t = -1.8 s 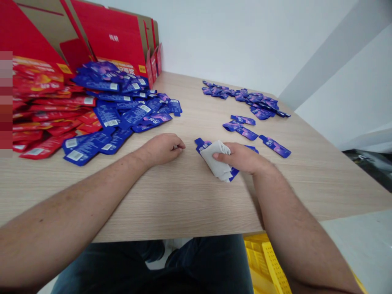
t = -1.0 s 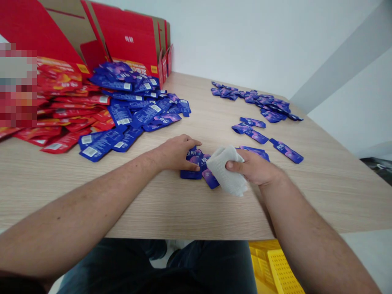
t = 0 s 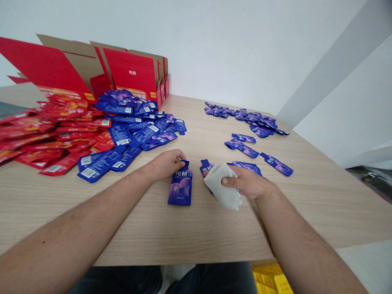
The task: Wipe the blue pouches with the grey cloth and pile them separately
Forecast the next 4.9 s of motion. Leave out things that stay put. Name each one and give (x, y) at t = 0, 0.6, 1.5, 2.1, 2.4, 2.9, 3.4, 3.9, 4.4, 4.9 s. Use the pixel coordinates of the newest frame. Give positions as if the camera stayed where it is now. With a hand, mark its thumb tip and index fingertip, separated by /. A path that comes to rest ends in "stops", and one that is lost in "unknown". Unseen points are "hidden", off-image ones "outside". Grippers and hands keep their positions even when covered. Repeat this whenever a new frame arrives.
grey cloth: (222, 185) (235, 172) (180, 185) (184, 176) (183, 173) (184, 175) (176, 196) (204, 158) (181, 208) (184, 197)
blue pouch: (181, 185) (178, 190) (180, 178) (179, 186) (175, 185) (175, 184) (175, 176) (168, 174) (179, 175) (177, 177)
blue pouch: (208, 175) (220, 172) stops
left hand: (184, 164)/(184, 163) (187, 168)/(184, 172) (183, 158)/(180, 165) (184, 159)/(182, 166) (184, 158)/(183, 164) (184, 158)/(183, 163) (180, 153)/(181, 158) (176, 160)/(176, 156) (179, 163)/(179, 157) (181, 165)/(181, 160)
right hand: (221, 182)/(210, 179) (233, 167)/(227, 165) (188, 188)/(179, 183) (189, 179)/(182, 173) (187, 178)/(182, 172) (186, 178)/(183, 173) (181, 199)/(172, 193) (197, 161)/(200, 159) (186, 205)/(178, 205) (187, 198)/(180, 197)

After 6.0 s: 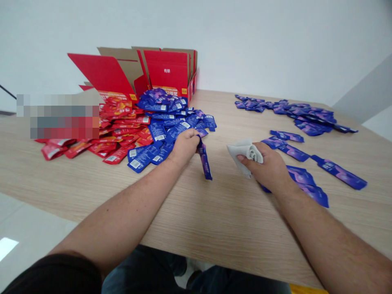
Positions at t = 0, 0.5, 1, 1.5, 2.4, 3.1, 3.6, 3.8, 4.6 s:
grey cloth: (244, 155) (241, 159) (237, 162) (237, 163) (235, 164) (269, 150) (250, 162) (247, 160) (256, 157)
blue pouch: (205, 161) (170, 143) (192, 156) (199, 158) (172, 126) (182, 127) stops
blue pouch: (264, 187) (264, 187) (264, 187) (264, 187) (264, 187) (264, 187) (260, 186) (257, 188) (246, 185)
left hand: (199, 141)/(201, 140) (164, 125)/(161, 122) (194, 141)/(197, 140) (195, 139)/(195, 139) (173, 125)/(165, 119) (208, 149)/(211, 146) (216, 163)/(220, 159) (223, 176)/(227, 167) (226, 186)/(224, 185)
right hand: (239, 156)/(240, 152) (236, 160)/(236, 157) (232, 164)/(233, 162) (231, 165)/(232, 163) (230, 167)/(232, 166) (262, 147)/(263, 148) (243, 159)/(243, 159) (243, 155)/(242, 155) (249, 154)/(251, 154)

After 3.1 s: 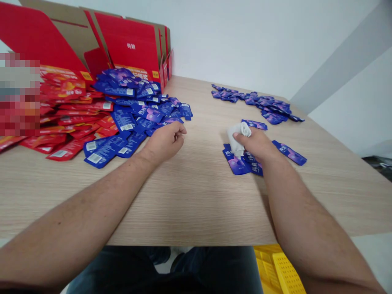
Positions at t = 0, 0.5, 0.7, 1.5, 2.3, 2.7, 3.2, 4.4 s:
grey cloth: (238, 137) (222, 149) (219, 147) (227, 145) (216, 156) (202, 174) (204, 189) (203, 174)
blue pouch: (236, 162) (228, 170) (227, 173) (218, 171) (204, 173) (203, 181) (197, 171) (203, 181)
left hand: (181, 139)/(184, 135) (191, 152)/(194, 148) (197, 165)/(201, 155) (200, 174)/(199, 173) (191, 158)/(195, 153) (191, 159)/(194, 156) stops
right hand: (233, 135)/(233, 136) (215, 146)/(216, 147) (214, 142)/(214, 143) (221, 141)/(223, 141) (211, 156)/(212, 154) (209, 176)/(200, 175) (208, 189)/(200, 190) (207, 180)/(201, 177)

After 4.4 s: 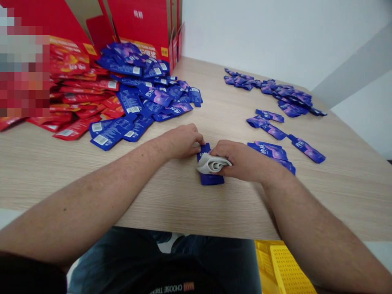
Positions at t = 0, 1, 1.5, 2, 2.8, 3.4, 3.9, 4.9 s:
grey cloth: (213, 164) (229, 142) (230, 145) (222, 154) (228, 154) (226, 157) (207, 154) (210, 153)
blue pouch: (211, 171) (211, 166) (212, 160) (210, 163) (208, 166) (206, 166) (207, 170) (205, 172)
left hand: (199, 149)/(202, 146) (202, 156)/(206, 138) (203, 159)/(207, 136) unknown
right hand: (216, 171)/(209, 167) (224, 138)/(224, 141) (223, 136)/(222, 138) (218, 151)/(216, 148) (221, 152)/(217, 148) (220, 159)/(217, 153) (213, 160)/(205, 154) (215, 160)/(207, 156)

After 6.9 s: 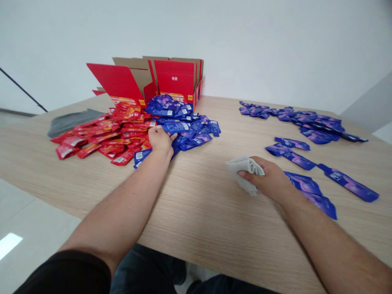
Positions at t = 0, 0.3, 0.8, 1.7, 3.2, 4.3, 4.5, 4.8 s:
grey cloth: (245, 173) (244, 175) (242, 176) (288, 148) (258, 173) (260, 195) (249, 184) (231, 195)
blue pouch: (303, 182) (303, 182) (303, 182) (303, 182) (241, 186) (232, 196) (234, 202) (229, 207)
right hand: (239, 172)/(242, 170) (237, 174)/(240, 171) (237, 177)/(237, 172) (282, 144)/(282, 140) (251, 170)/(250, 171) (254, 197)/(247, 194) (244, 187)/(242, 183) (239, 201)/(230, 198)

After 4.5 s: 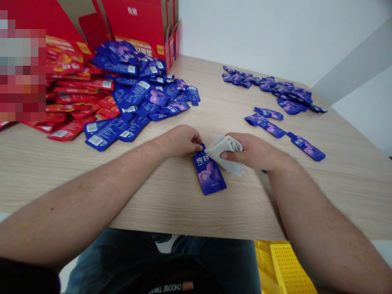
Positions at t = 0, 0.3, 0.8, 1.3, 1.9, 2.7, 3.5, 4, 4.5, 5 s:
grey cloth: (225, 154) (207, 166) (206, 182) (208, 204) (205, 182) (207, 182) (205, 169) (222, 142) (236, 130) (207, 157)
blue pouch: (209, 172) (204, 178) (201, 172) (200, 174) (199, 173) (196, 177) (197, 182) (209, 171) (218, 154) (207, 173)
left hand: (198, 148)/(201, 148) (200, 148)/(201, 149) (200, 150)/(201, 150) (200, 150)/(201, 150) (200, 150)/(201, 151) (200, 150)/(201, 152) (199, 150)/(201, 151) (191, 146)/(203, 146) (204, 138)/(208, 140) (202, 146)/(203, 151)
right hand: (220, 158)/(218, 153) (214, 171)/(205, 169) (210, 182)/(201, 180) (213, 198)/(203, 198) (211, 182)/(204, 179) (213, 182)/(201, 178) (209, 174)/(203, 169) (218, 145)/(220, 142) (229, 132)/(231, 129) (214, 164)/(207, 159)

